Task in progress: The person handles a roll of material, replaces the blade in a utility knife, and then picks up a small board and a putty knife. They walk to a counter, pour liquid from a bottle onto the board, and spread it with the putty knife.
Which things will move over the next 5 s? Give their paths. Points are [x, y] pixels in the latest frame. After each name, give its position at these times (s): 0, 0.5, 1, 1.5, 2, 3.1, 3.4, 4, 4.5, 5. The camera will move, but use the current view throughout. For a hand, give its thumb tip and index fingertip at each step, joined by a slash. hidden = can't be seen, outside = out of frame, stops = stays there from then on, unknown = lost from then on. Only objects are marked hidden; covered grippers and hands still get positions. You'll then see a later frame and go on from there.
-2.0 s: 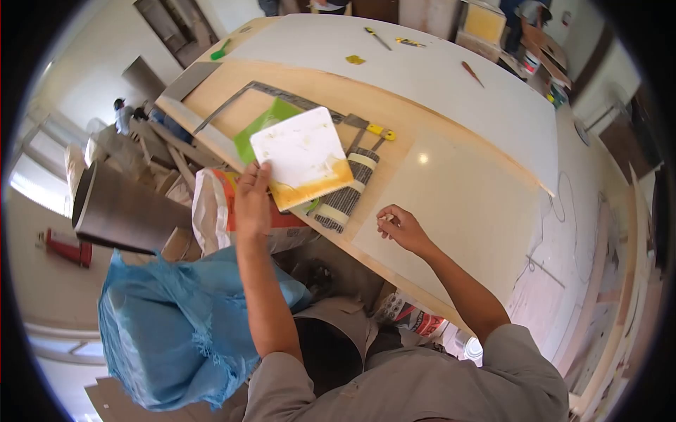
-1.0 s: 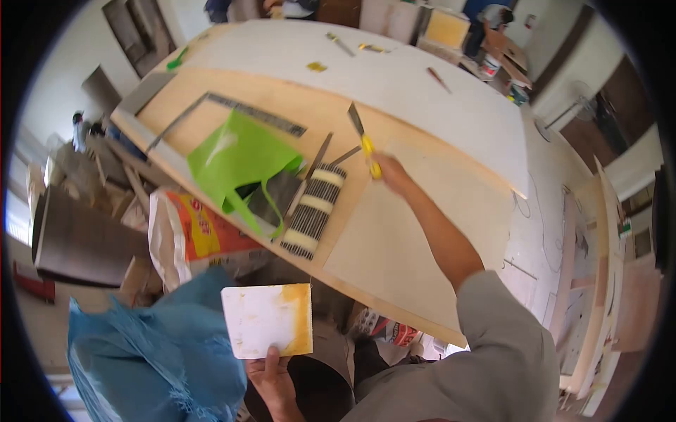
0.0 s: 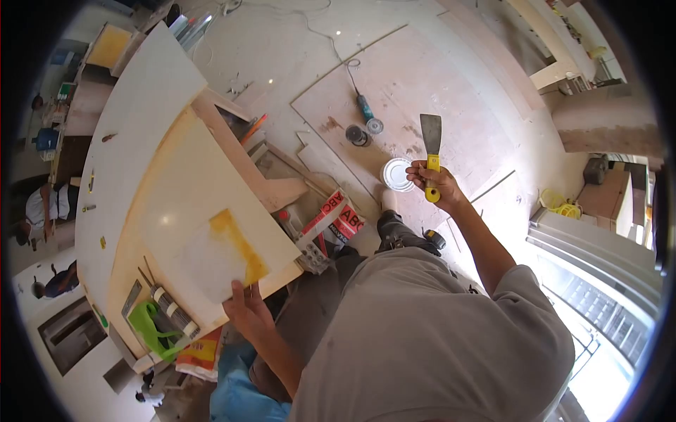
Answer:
small white board with yellow stain: [222, 256] [294, 102] [285, 1] outside outside outside outside [252, 2] outside [402, 61]
yellow-handled putty knife: [432, 157] [444, 77] outside outside outside outside outside outside outside [171, 37]
left hand: [235, 283]/[224, 270] [290, 128]/[288, 122] [271, 17]/[277, 21] outside outside outside outside outside/[253, 4] outside [406, 54]/[414, 62]
right hand: [423, 168]/[414, 163] [416, 129]/[411, 123] outside outside outside outside outside [172, 5]/[174, 8] [201, 17]/[207, 22] [189, 87]/[192, 96]

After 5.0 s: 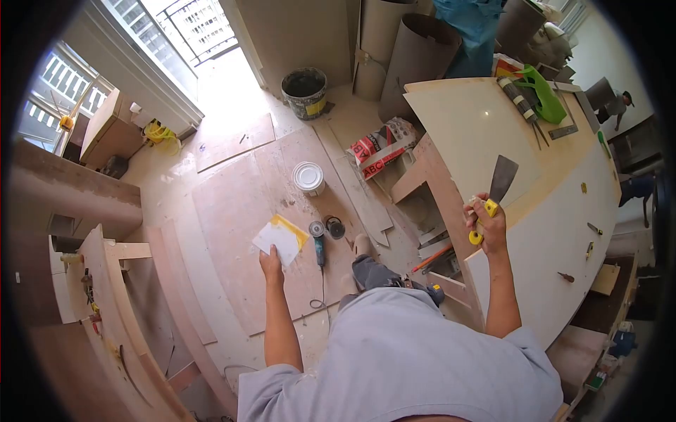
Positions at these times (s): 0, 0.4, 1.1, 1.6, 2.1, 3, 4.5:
small white board with yellow stain: [280, 239] [284, 175] [312, 64] [305, 43] [323, 30] [357, 45] [369, 45]
yellow-handled putty knife: [493, 200] [493, 130] [457, 35] outside [475, 1] [371, 106] [381, 115]
left hand: [273, 245]/[269, 237] [277, 180]/[276, 176] [304, 61]/[306, 65] [298, 40]/[299, 44] [316, 26]/[317, 29] [349, 39]/[353, 41] [364, 40]/[367, 40]
right hand: [477, 201]/[475, 197] [480, 128]/[478, 124] [444, 32]/[449, 35] outside outside/[475, 0] [364, 102]/[365, 111] [374, 111]/[369, 119]

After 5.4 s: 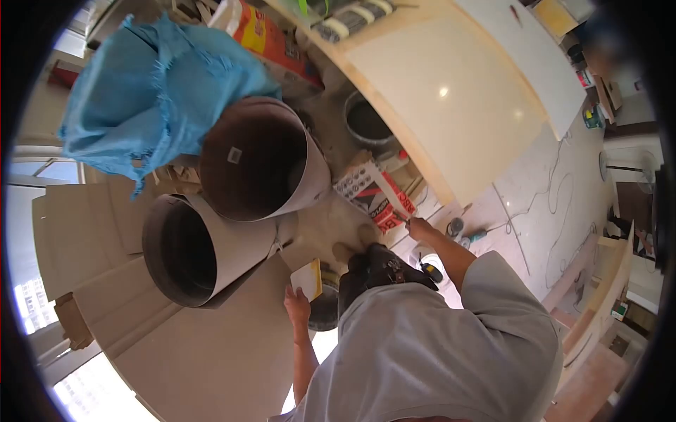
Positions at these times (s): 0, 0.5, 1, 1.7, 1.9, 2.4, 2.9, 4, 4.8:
small white board with yellow stain: [306, 281] [314, 293] [312, 296] [308, 322] [322, 338] [336, 343] [333, 349] [319, 295] [534, 246]
yellow-handled putty knife: [406, 220] [370, 173] [386, 194] [359, 241] [347, 240] [348, 256] [377, 261] [395, 261] [478, 317]
red and white ABC paper bag: [374, 194] [367, 189] [366, 198] [334, 225] [326, 240] [320, 243] [348, 243] [340, 231] [340, 231]
left hand: [298, 289]/[295, 289] [306, 302]/[301, 301] [306, 307]/[301, 304] [305, 333]/[300, 328] [318, 347]/[315, 344] [330, 352]/[329, 350] [329, 359]/[330, 359] [309, 306]/[302, 297] [530, 242]/[525, 236]
right hand: [405, 227]/[410, 230] [366, 168]/[365, 164] [381, 188]/[378, 184] [353, 237]/[348, 233] [338, 233]/[333, 232] [334, 252]/[337, 252] [364, 249]/[369, 254] [386, 262]/[390, 257] [478, 303]/[469, 314]

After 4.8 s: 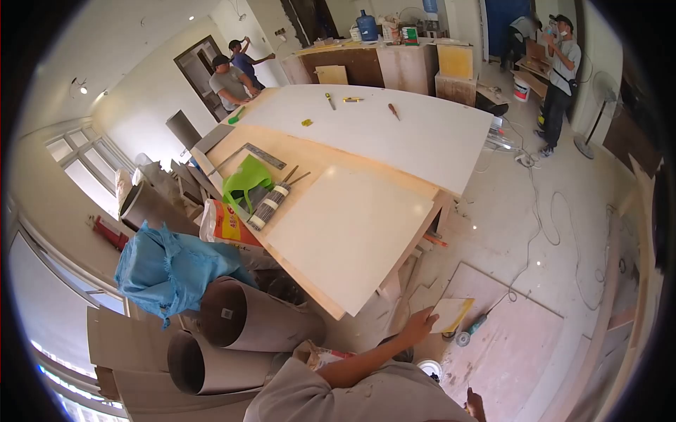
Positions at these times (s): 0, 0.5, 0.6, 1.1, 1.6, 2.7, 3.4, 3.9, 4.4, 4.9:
small white board with yellow stain: [450, 315] [507, 254] [513, 232] [537, 158] [521, 121] [526, 90] [502, 83] [466, 79] [446, 75] [421, 69]
yellow-handled putty knife: [470, 401] [519, 304] [531, 254] [558, 172] [540, 130] [537, 96] [512, 86] [476, 74] [455, 70] [431, 63]
left hand: [437, 316]/[435, 313] [502, 248]/[500, 249] [505, 225]/[503, 227] [533, 159]/[535, 167] [522, 122]/[521, 129] [524, 86]/[522, 94] [503, 80]/[500, 86] [467, 77]/[465, 83] [445, 73]/[445, 79] [420, 66]/[419, 72]
right hand: [463, 389]/[460, 402] [527, 291]/[516, 295] [533, 241]/[524, 246] [551, 167]/[551, 169] [535, 128]/[535, 132] [533, 95]/[532, 96] [509, 86]/[508, 87] [474, 75]/[475, 76] [452, 71]/[453, 73] [427, 63]/[429, 64]

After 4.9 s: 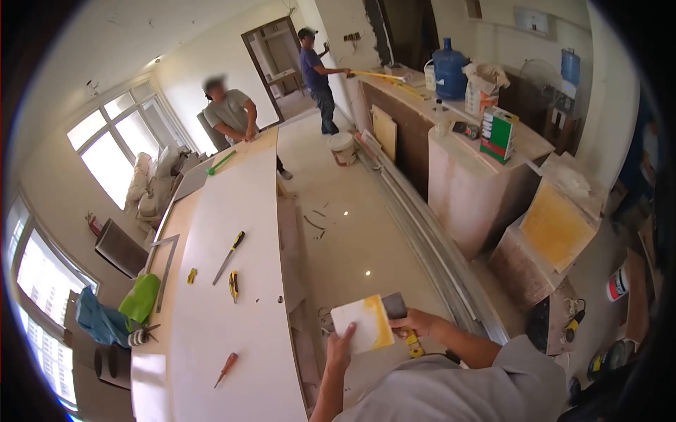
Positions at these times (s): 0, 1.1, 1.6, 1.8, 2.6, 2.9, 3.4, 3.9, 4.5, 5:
small white board with yellow stain: [363, 324] [304, 213] [300, 206] [290, 209] [268, 195] [264, 198] [279, 182] [279, 157] [297, 160] [291, 163]
yellow-handled putty knife: [404, 324] [326, 221] [318, 203] [308, 201] [328, 190] [307, 184] [291, 170] [288, 152] [304, 149] [301, 154]
left hand: [353, 324]/[355, 325] [295, 212]/[297, 217] [287, 209]/[293, 213] [283, 208]/[287, 211] [265, 199]/[265, 202] [261, 202]/[264, 206] [271, 186]/[272, 193] [276, 159]/[276, 162] [292, 157]/[291, 157] [279, 160]/[280, 164]
right hand: [388, 322]/[391, 326] [315, 219]/[316, 225] [306, 202]/[313, 208] [296, 200]/[303, 206] [314, 188]/[316, 195] [300, 184]/[301, 189] [285, 175]/[288, 177] [285, 155]/[284, 155] [299, 148]/[301, 151] [292, 156]/[294, 158]

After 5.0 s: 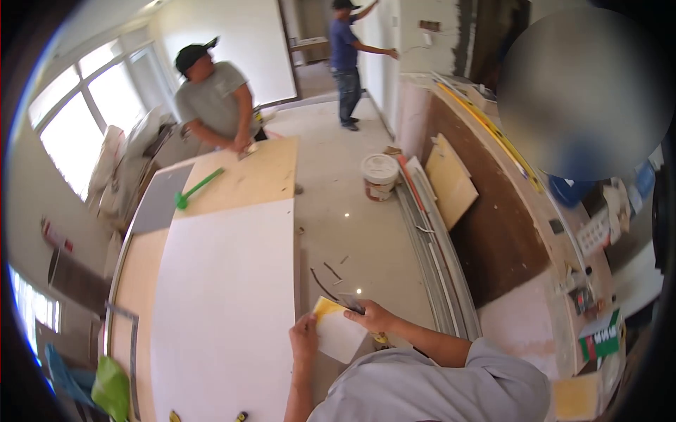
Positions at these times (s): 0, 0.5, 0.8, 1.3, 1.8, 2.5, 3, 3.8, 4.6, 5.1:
small white board with yellow stain: [338, 329] [261, 344] [255, 356] [266, 382] [266, 387] [286, 365] [364, 336] [457, 322] [447, 320] [453, 300]
yellow-handled putty knife: [361, 314] [301, 328] [290, 340] [301, 370] [289, 389] [318, 344] [401, 333] [500, 335] [575, 295] [577, 297]
left hand: [312, 317]/[312, 317] [237, 362]/[247, 351] [245, 375]/[247, 366] [248, 386]/[247, 383] [250, 396]/[248, 394] [258, 359]/[264, 360] [355, 326]/[352, 324] [451, 310]/[446, 319] [441, 309]/[437, 318] [449, 291]/[444, 288]
right hand: [344, 318]/[344, 312] [287, 326]/[290, 328] [277, 340]/[279, 340] [284, 376]/[280, 363] [275, 394]/[267, 383] [303, 353]/[303, 338] [386, 328]/[389, 327] [499, 319]/[505, 309] [564, 283]/[578, 286] [570, 283]/[580, 283]

